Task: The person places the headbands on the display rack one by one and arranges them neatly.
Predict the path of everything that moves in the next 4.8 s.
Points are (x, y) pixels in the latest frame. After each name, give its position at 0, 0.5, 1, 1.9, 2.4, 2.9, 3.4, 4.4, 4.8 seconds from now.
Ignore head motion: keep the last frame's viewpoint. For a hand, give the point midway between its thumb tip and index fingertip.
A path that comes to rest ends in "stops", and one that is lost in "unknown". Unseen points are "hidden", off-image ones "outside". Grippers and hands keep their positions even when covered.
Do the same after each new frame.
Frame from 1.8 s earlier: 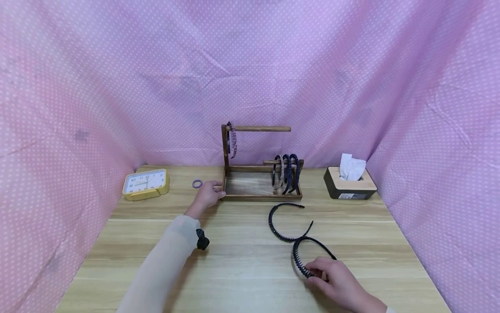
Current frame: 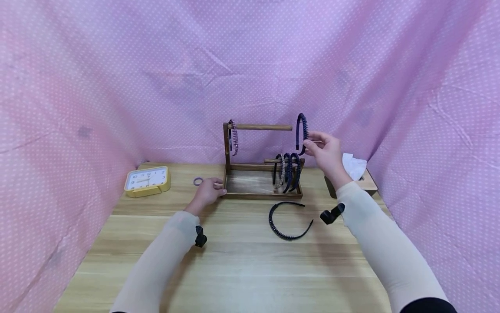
black toothed headband: (303, 126) (277, 125) (251, 131) (244, 134) stops
right hand: (305, 137) (278, 135) (252, 138) (242, 140) (245, 138) (264, 151) (287, 198) (286, 234) (283, 238)

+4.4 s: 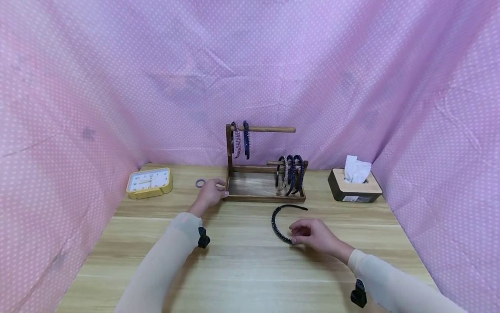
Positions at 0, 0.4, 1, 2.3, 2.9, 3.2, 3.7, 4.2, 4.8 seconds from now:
black toothed headband: (274, 223) (274, 223) (274, 223) (292, 204) (310, 174) (319, 149) (315, 127) (296, 126) (268, 130)
right hand: (290, 238) (286, 242) (285, 246) (301, 219) (314, 194) (321, 169) (317, 142) (299, 138) (270, 140)

